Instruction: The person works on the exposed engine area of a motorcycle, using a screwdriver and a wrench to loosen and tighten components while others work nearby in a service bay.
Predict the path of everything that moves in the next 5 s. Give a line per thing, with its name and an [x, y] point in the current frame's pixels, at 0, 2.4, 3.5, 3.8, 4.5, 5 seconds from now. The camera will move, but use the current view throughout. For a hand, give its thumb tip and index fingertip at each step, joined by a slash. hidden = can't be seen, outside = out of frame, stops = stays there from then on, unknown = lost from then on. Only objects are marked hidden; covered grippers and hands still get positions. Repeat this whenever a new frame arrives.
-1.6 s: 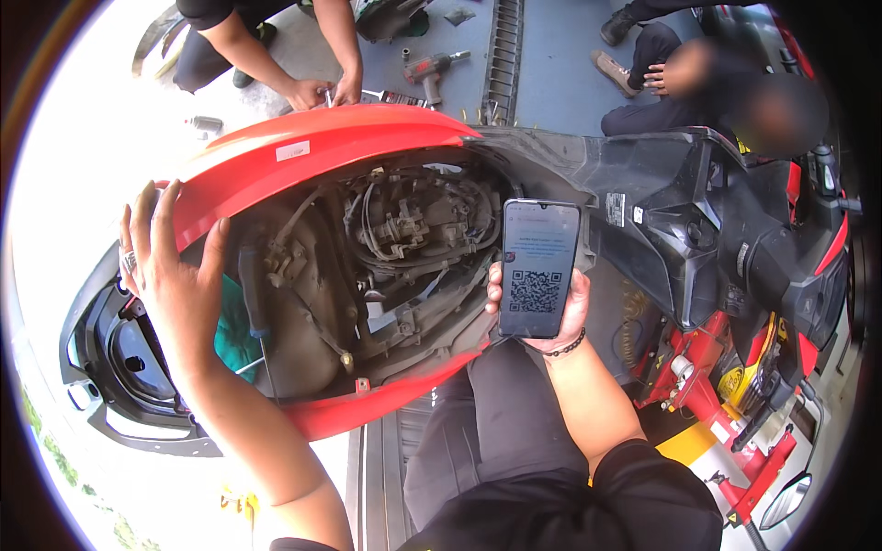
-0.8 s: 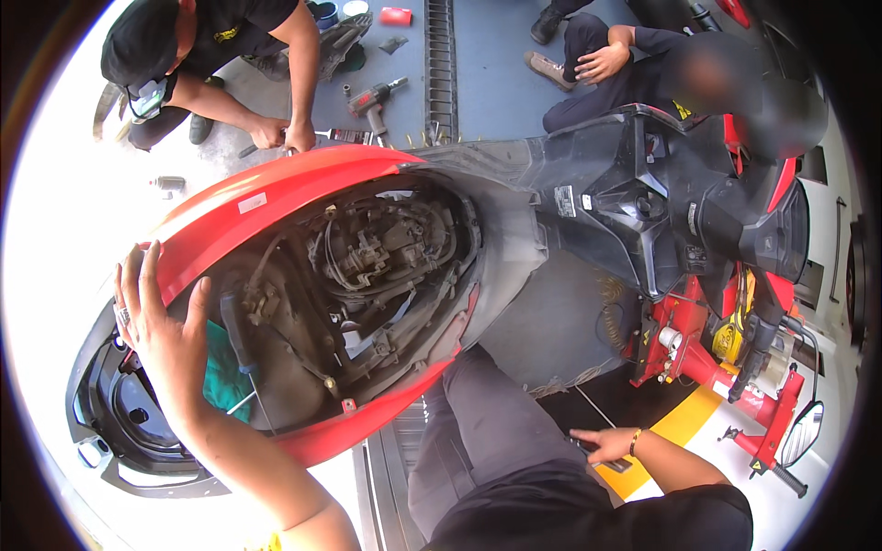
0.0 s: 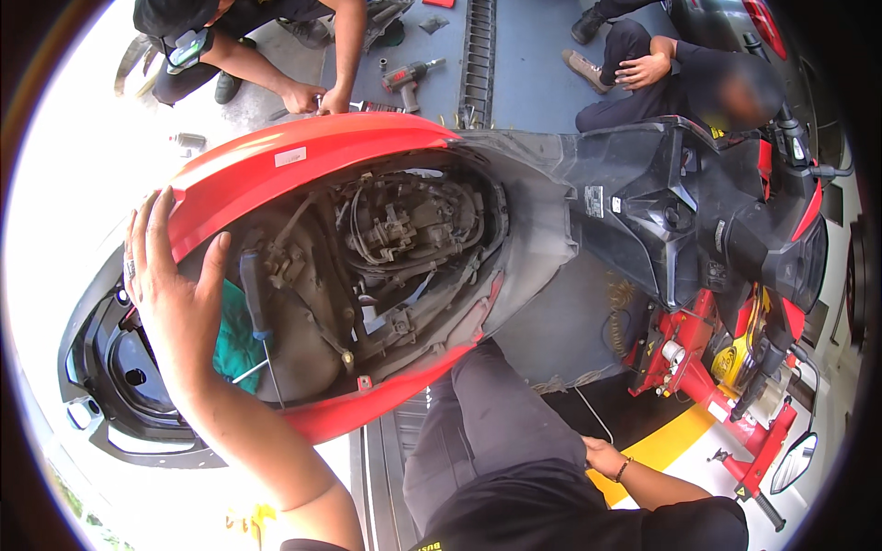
long screwdriver with black and blue handle: [259, 317] [259, 317] [235, 320] [233, 317] stops
left hand: [210, 236]/[166, 189] [224, 315]/[198, 272] [262, 349]/[253, 329] [260, 347]/[251, 327] stops
right hand: [573, 450]/[565, 438] [670, 263]/[645, 199] [417, 256]/[401, 263] [411, 253]/[402, 257] [406, 254]/[398, 257] [407, 253]/[407, 241]

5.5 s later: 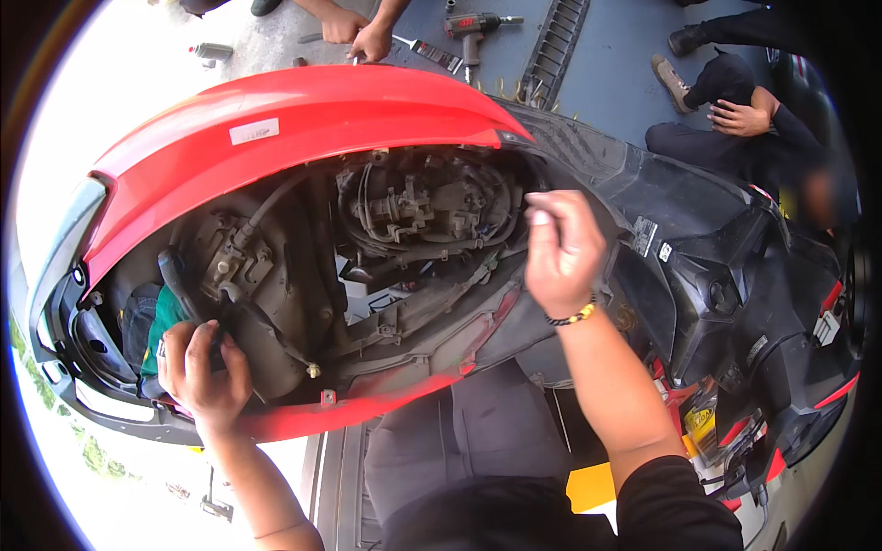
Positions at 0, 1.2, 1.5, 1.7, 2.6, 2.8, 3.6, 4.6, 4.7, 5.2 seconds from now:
long screwdriver with black and blue handle: [190, 303] [168, 287] [169, 283] [166, 281] [167, 282] [167, 282] [167, 283] [185, 267] [173, 276] [186, 275]
left hand: [220, 340]/[208, 321] [196, 295]/[158, 291] [195, 287]/[148, 279] [192, 285]/[147, 276] [192, 287]/[148, 274] [192, 288]/[149, 275] [192, 288]/[151, 276] [198, 288]/[159, 271] [186, 296]/[152, 279] [194, 288]/[167, 268]
right hand: [527, 213]/[524, 201] [589, 174]/[603, 172] [589, 174]/[603, 170] [588, 173]/[602, 169] [585, 173]/[599, 169] [585, 174]/[599, 169] [588, 173]/[603, 169] [583, 180]/[597, 173] [570, 175]/[586, 166] [575, 185]/[588, 171]

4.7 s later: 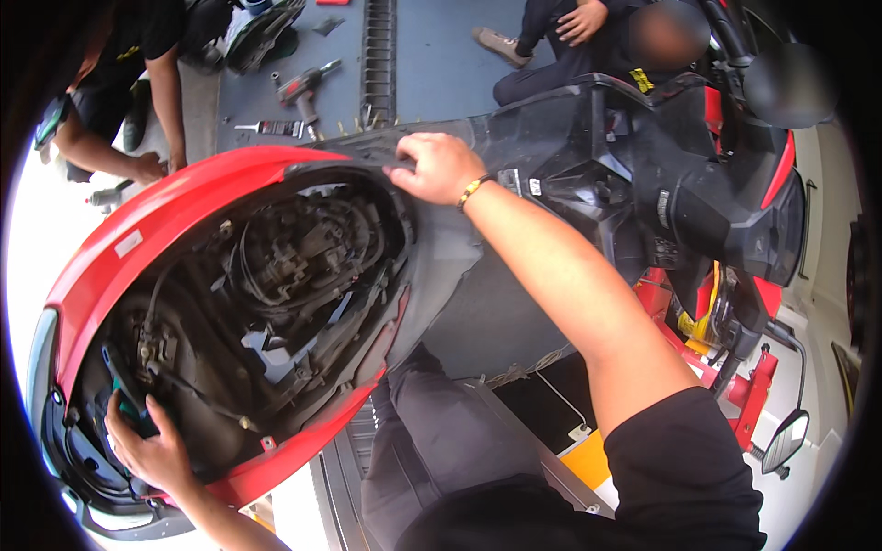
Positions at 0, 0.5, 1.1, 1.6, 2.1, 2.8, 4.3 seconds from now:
long screwdriver with black and blue handle: [125, 384] [136, 383] [137, 391] [139, 394] [139, 391] [137, 417] [333, 428]
left hand: [140, 397]/[112, 392] [146, 392]/[121, 382] [152, 397]/[125, 387] [151, 398]/[127, 388] [150, 397]/[128, 390] [144, 415]/[125, 418] [323, 455]/[341, 441]
right hand: [391, 172]/[406, 158] [400, 178]/[411, 160] [405, 172]/[417, 161] [407, 171]/[419, 159] [409, 169]/[422, 157] [408, 169]/[419, 155] [416, 167]/[424, 160]

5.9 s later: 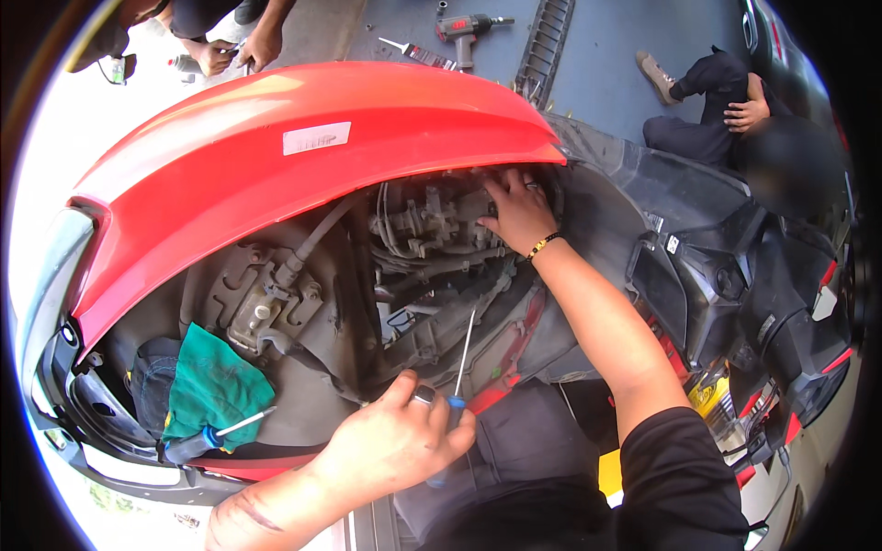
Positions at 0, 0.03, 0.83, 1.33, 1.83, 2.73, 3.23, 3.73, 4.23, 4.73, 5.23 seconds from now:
long screwdriver with black and blue handle: [453, 408] [454, 408] [454, 405] [448, 399] [434, 360] [492, 243] [196, 368] [198, 350] stops
shorter screwdriver with black and blue handle: [209, 438] [209, 438] [209, 438] [209, 438] [209, 438] [209, 438] [209, 438] [181, 453] [461, 429] [440, 205] [463, 201]
left hand: [435, 435]/[458, 415] [435, 434]/[457, 413] [437, 431]/[459, 414] [436, 428]/[456, 409] [424, 397]/[442, 356] [415, 384]/[431, 341] [445, 381]/[446, 349] [435, 377]/[447, 329] [407, 366]/[415, 313] [435, 324]/[459, 286] [438, 212]/[449, 204]
right hand: [485, 219]/[485, 185] [485, 217]/[486, 183] [485, 221]/[482, 189] [481, 222]/[468, 190] [461, 459]/[456, 427] [479, 247]/[489, 226] [285, 408]/[250, 390] [222, 460]/[203, 433] [463, 406]/[459, 381] [431, 220]/[425, 195] [429, 218]/[454, 207]

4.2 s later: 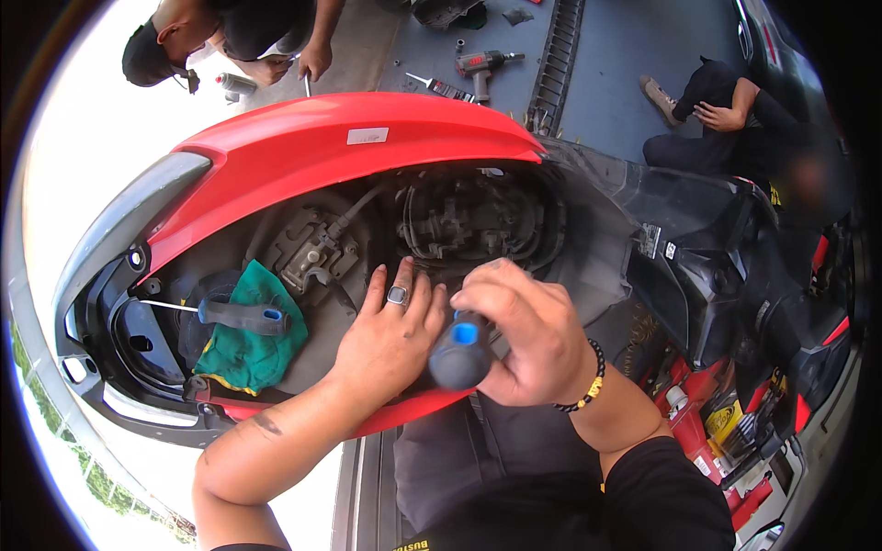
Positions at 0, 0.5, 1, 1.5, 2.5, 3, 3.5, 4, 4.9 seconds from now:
long screwdriver with black and blue handle: [223, 314] [223, 314] [223, 314] [223, 314] [223, 314] [223, 314] [223, 314] [223, 314] [248, 314]
shorter screwdriver with black and blue handle: [463, 347] [462, 208] [482, 208] hidden hidden hidden hidden hidden [517, 233]
left hand: [425, 331]/[435, 285] [450, 285]/[471, 255] [459, 207]/[467, 202] [456, 205]/[466, 205] [435, 217]/[434, 216] [445, 222]/[455, 203] [442, 227]/[456, 205] [447, 236]/[467, 211] [249, 326]/[255, 279]
right hand: [467, 337]/[463, 302] [454, 220]/[450, 200] [453, 220]/[475, 215] [450, 219]/[468, 212] [443, 214]/[446, 195] [408, 206]/[407, 179] [423, 212]/[433, 192] [428, 213]/[430, 190] [523, 240]/[528, 226]

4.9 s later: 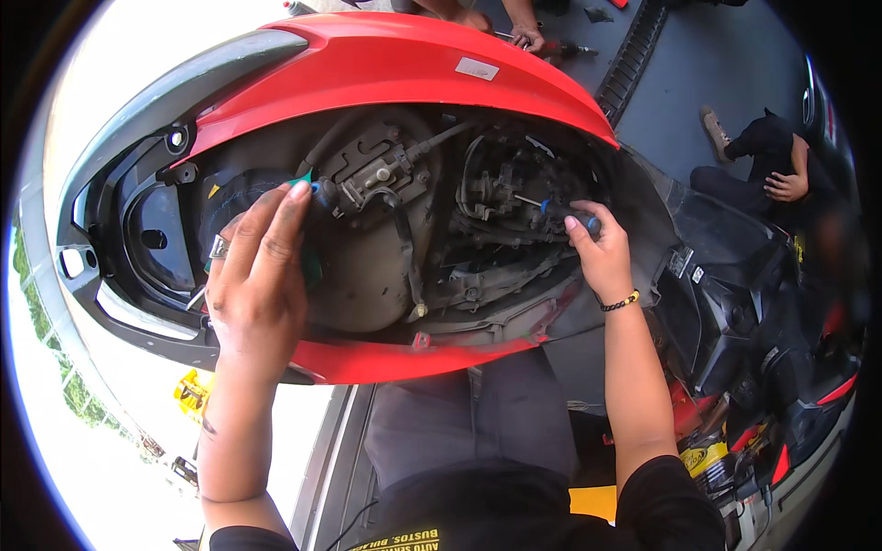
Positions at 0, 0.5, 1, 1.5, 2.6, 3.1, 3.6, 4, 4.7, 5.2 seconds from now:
long screwdriver with black and blue handle: [287, 225] [244, 170] [230, 172] stops
shorter screwdriver with black and blue handle: [562, 212] [563, 259] [573, 258] [587, 262] [571, 252] [533, 200] [513, 204] [485, 222] [471, 219] [458, 230]
green rag: [306, 248] [306, 248] [253, 187] [290, 190] stops
left hand: [282, 239]/[307, 186] [250, 207]/[250, 160] [305, 238]/[305, 204] [521, 176]/[509, 179] [489, 175]/[482, 179] [483, 181]/[485, 185] [469, 198]/[456, 179] unknown
right hand: [568, 220]/[574, 208] [573, 276]/[581, 259] [580, 280]/[592, 263] [592, 285]/[605, 269] [577, 279]/[593, 262] [535, 212]/[540, 195] [512, 214]/[519, 197] [492, 229]/[491, 209] [468, 233]/[464, 220] [459, 209]/[447, 208]

